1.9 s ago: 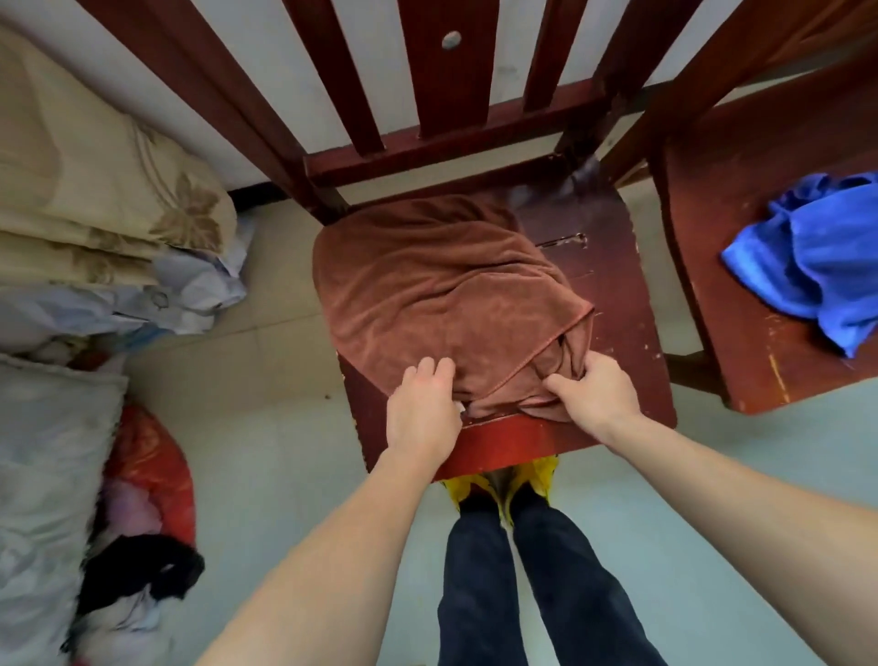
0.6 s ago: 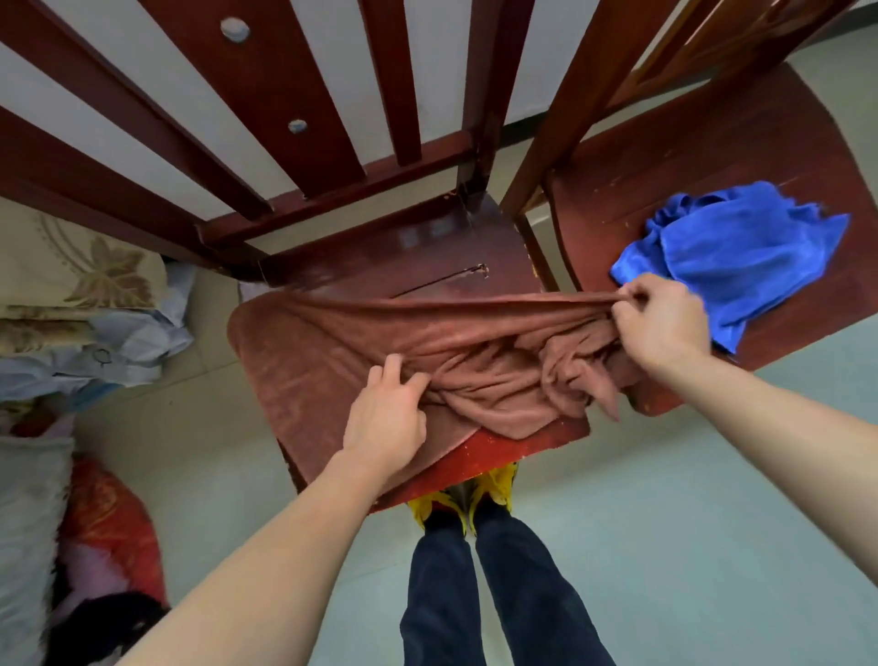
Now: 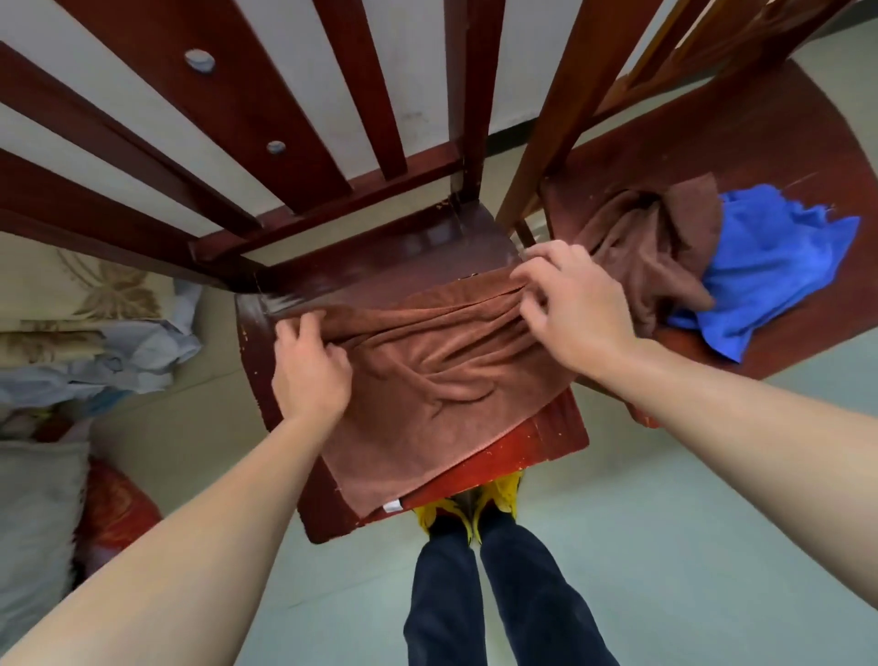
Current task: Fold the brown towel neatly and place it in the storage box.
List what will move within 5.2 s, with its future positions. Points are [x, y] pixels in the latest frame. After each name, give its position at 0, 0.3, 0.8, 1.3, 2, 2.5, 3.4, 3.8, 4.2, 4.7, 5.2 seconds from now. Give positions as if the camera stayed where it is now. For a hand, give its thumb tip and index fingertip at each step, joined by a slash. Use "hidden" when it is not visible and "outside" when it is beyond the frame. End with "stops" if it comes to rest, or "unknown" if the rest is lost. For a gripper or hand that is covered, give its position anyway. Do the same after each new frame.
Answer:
brown towel: [480, 350] [472, 367] [447, 334] [381, 339] [345, 353] [347, 352] [417, 390] [410, 359] [403, 361] [405, 369] [382, 383]
left hand: [329, 343]/[321, 318] [306, 346]/[295, 334] [368, 405]/[344, 414] [256, 379]/[254, 391] [311, 395]/[302, 411] [326, 432]/[307, 434] [301, 349]/[280, 355] [249, 292]/[235, 296] [325, 408]/[309, 434] [362, 500]/[340, 518] [282, 454]/[270, 431]
right hand: [530, 294]/[518, 272] [437, 309]/[432, 300] [453, 289]/[458, 247] [458, 371]/[476, 384] [441, 337]/[451, 351] [482, 342]/[498, 357] [470, 278]/[488, 277] [465, 204]/[479, 190] [521, 343]/[538, 337] [554, 441]/[566, 458] [495, 369]/[525, 365]

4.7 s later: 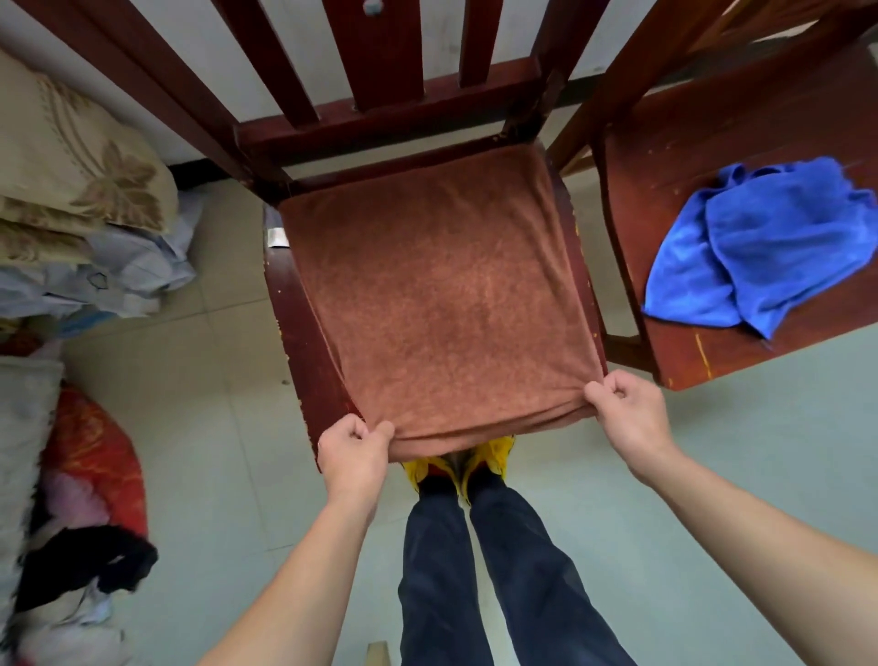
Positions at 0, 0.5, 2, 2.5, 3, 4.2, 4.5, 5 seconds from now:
brown towel: [446, 302] [425, 310] [446, 310] [444, 305] [437, 264] [476, 399] [497, 470] outside
left hand: [385, 431]/[367, 445] [310, 373]/[300, 348] [333, 402]/[329, 412] [377, 412]/[356, 424] [301, 315]/[297, 313] [350, 484]/[346, 479] [336, 586]/[334, 577] outside
right hand: [587, 391]/[601, 407] [545, 309]/[574, 310] [595, 331]/[606, 347] [559, 356]/[579, 352] [591, 242]/[591, 256] [616, 396]/[646, 437] [677, 490]/[685, 517] outside

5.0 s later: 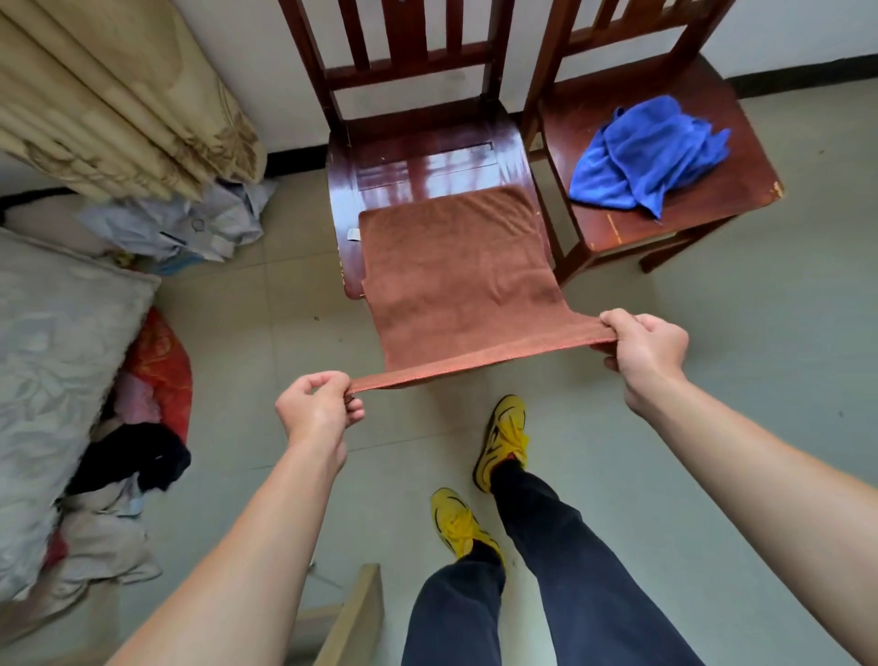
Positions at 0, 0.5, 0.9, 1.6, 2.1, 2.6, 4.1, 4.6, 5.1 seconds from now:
brown towel: [464, 288] [468, 337] [478, 263] outside outside [434, 74] [444, 161] [444, 153] [444, 86]
left hand: [344, 388]/[342, 380] [353, 337]/[353, 336] [347, 253]/[343, 248] outside outside [310, 82]/[304, 73] [411, 225]/[404, 218] [385, 228]/[378, 236] [314, 79]/[309, 100]
right hand: [602, 314]/[613, 329] [587, 292]/[595, 300] [592, 194]/[603, 197] outside outside [547, 8]/[552, 13] [534, 217]/[539, 212] [543, 193]/[547, 195] [568, 35]/[575, 45]

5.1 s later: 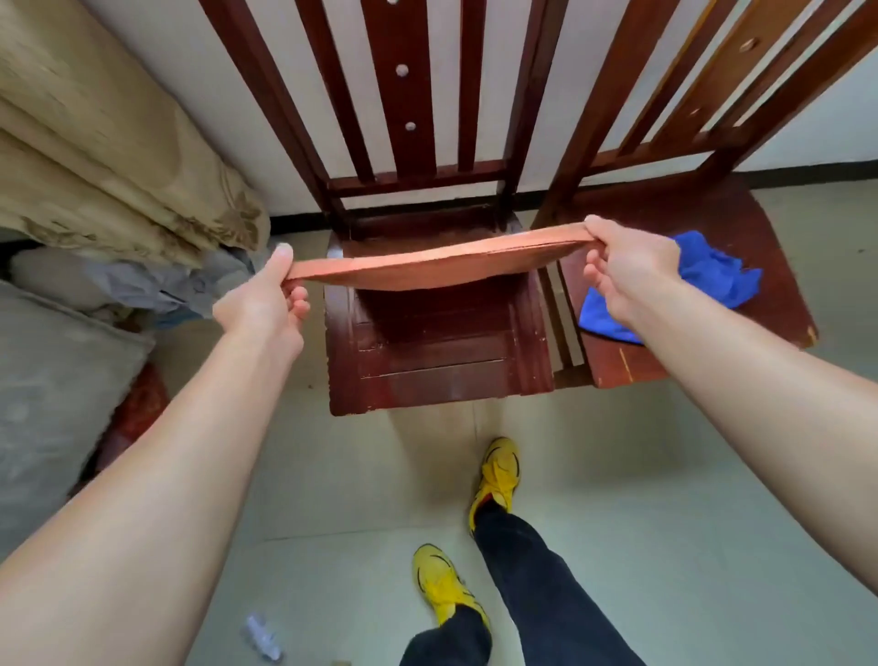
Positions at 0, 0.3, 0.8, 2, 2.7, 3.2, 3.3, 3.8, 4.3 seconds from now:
brown towel: [439, 264] [428, 284] [423, 220] [438, 338] [442, 336] [438, 331] [438, 337] [433, 332] [434, 318]
left hand: [295, 250]/[288, 272] [226, 185]/[223, 214] [238, 173]/[230, 184] [346, 345]/[346, 340] [424, 319]/[416, 308] [415, 343]/[403, 329] [394, 367]/[383, 347] [345, 395]/[344, 395] [340, 296]/[339, 297]
right hand: [583, 217]/[590, 229] [612, 146]/[621, 157] [602, 103]/[617, 112] [525, 319]/[532, 330] [519, 270]/[522, 265] [509, 337]/[507, 324] [516, 348]/[517, 330] [541, 366]/[542, 362] [523, 281]/[524, 276]

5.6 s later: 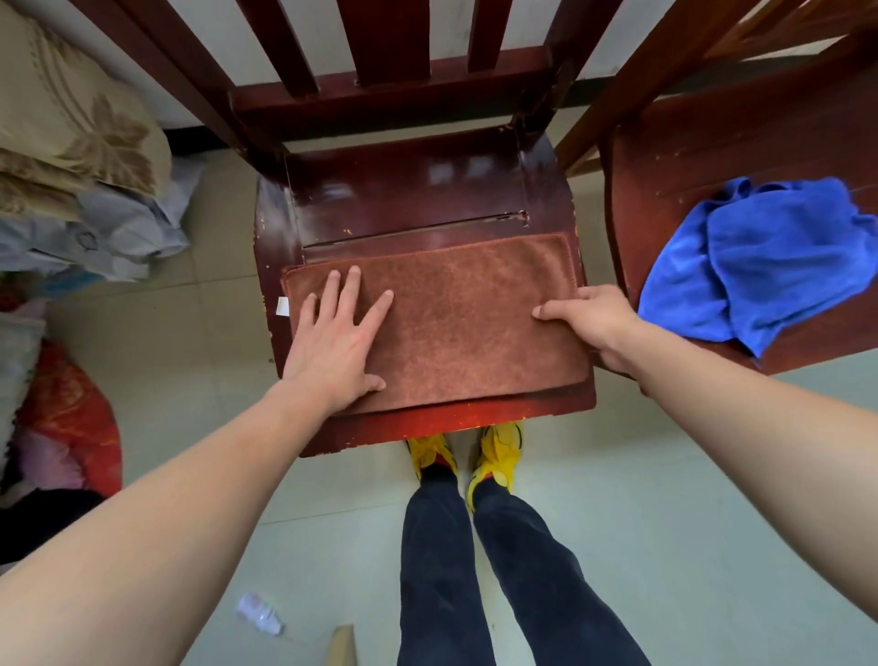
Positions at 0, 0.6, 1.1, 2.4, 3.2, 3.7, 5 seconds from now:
brown towel: [439, 323] [423, 326] [414, 335] [446, 332] [481, 334] [482, 349] [603, 553]
left hand: [390, 381]/[387, 284] [290, 352]/[285, 324] [327, 315]/[344, 302] [430, 301]/[434, 292] [429, 319]/[431, 285] [454, 309]/[456, 292] [514, 507]/[561, 484]
right hand: [532, 318]/[543, 311] [429, 324]/[442, 278] [435, 328]/[431, 319] [475, 355]/[522, 328] [528, 401]/[525, 370] [523, 411]/[506, 389] [638, 618]/[655, 560]

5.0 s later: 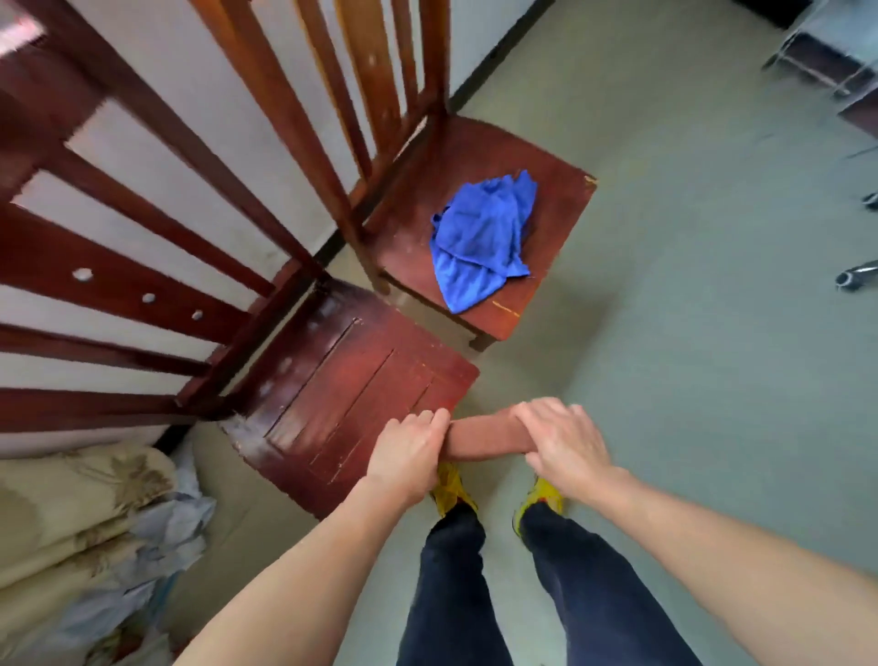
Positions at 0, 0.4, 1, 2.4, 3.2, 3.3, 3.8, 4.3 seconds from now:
brown towel: [487, 437] [867, 533] outside hidden hidden hidden outside outside
left hand: [427, 452]/[441, 424] [773, 496]/[803, 472] outside unknown
right hand: [530, 451]/[517, 419] outside outside unknown

